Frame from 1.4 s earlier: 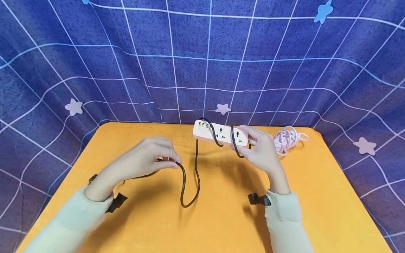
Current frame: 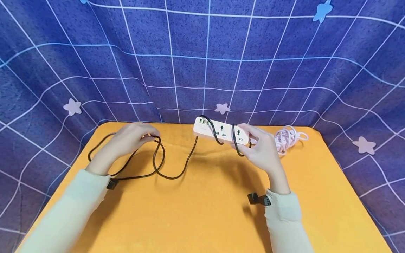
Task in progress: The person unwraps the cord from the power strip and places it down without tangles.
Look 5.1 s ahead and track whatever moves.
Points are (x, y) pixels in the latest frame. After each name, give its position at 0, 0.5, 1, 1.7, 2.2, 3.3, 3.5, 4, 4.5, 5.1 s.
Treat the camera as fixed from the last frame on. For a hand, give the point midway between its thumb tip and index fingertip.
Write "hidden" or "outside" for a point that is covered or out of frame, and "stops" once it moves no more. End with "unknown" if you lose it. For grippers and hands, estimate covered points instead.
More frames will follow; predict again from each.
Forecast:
pink power strip with black cord: (221, 131) (220, 133) (220, 133) (219, 133) (218, 134) (218, 137) (217, 139) (216, 139) (218, 137) (219, 135)
left hand: (153, 138) (140, 133) (142, 136) (174, 141) (188, 143) (180, 125) (178, 122) (176, 118) (172, 132) (174, 159)
right hand: (232, 136) (231, 136) (231, 136) (231, 137) (231, 137) (228, 140) stops

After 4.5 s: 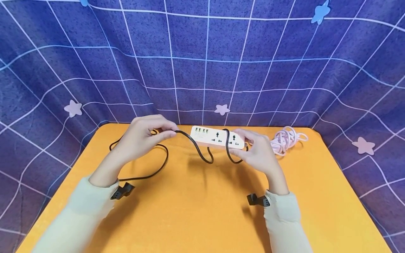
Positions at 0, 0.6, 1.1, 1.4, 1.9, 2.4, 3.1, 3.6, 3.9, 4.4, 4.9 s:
pink power strip with black cord: (218, 138) (219, 136) (218, 136) (217, 136) (215, 138) (213, 141) (211, 145) (211, 147) (212, 145) (216, 139) (217, 138)
left hand: (172, 133) (174, 160) (175, 169) (175, 167) (176, 158) (174, 146) (164, 118) (154, 105) (151, 101) (149, 110) (153, 133)
right hand: (227, 142) (227, 141) (226, 140) (226, 141) (224, 143) (222, 145) (221, 146) (220, 148) (221, 146) (225, 142) (227, 140)

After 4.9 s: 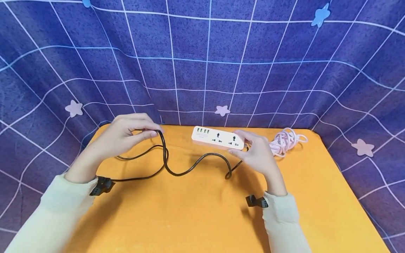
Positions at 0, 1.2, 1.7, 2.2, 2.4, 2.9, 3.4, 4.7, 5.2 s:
pink power strip with black cord: (218, 138) (203, 131) (174, 122) (162, 123) (156, 125) (154, 133) (156, 135) stops
left hand: (154, 134) (140, 158) (120, 142) (110, 148) (112, 152) (120, 156) (119, 157) (133, 146) (137, 148)
right hand: (227, 141) (213, 135) (185, 125) (171, 125) (167, 126) (164, 132) (167, 134) (171, 133) (173, 133)

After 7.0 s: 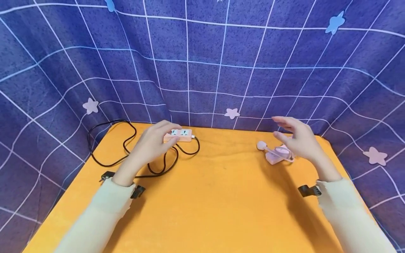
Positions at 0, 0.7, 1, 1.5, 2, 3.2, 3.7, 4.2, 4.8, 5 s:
white power strip with pale pink cord: (285, 151) (285, 151) (285, 151) (287, 149) (287, 150) (289, 149) (289, 149) (277, 140) (255, 129) (249, 127)
left hand: (176, 133) (200, 139) (205, 142) (206, 144) (206, 145) (202, 147) (199, 148) (198, 149) (202, 146) (204, 145)
right hand: (269, 126) (303, 137) (299, 142) (295, 148) (297, 148) (298, 153) (299, 155) (289, 147) (272, 132) (266, 129)

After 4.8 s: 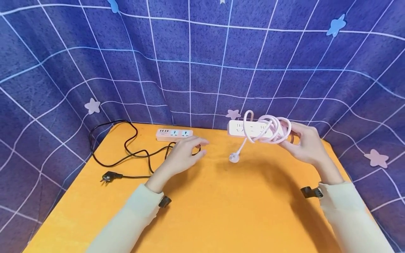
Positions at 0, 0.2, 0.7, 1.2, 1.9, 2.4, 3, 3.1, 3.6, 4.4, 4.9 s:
white power strip with pale pink cord: (257, 130) (251, 127) (236, 123) (232, 124) (234, 125) (231, 127) (229, 137) (229, 137) (230, 136) (229, 136) (233, 131)
left hand: (204, 147) (206, 146) (212, 143) (213, 153) (196, 145) (186, 131) (179, 125) (178, 124) (177, 122) (178, 127) (184, 136)
right hand: (274, 133) (268, 130) (255, 127) (251, 129) (251, 131) (246, 132) (245, 140) (244, 140) (245, 139) (244, 138) (247, 135)

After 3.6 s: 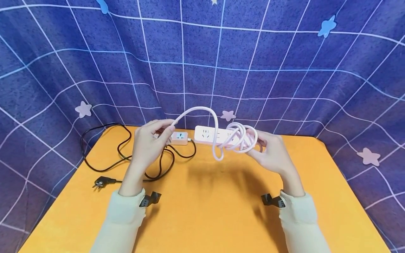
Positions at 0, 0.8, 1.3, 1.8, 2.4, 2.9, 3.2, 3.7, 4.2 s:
left hand: (171, 124) (172, 129) (178, 139) (182, 158) (180, 160) (177, 159) (181, 161) stops

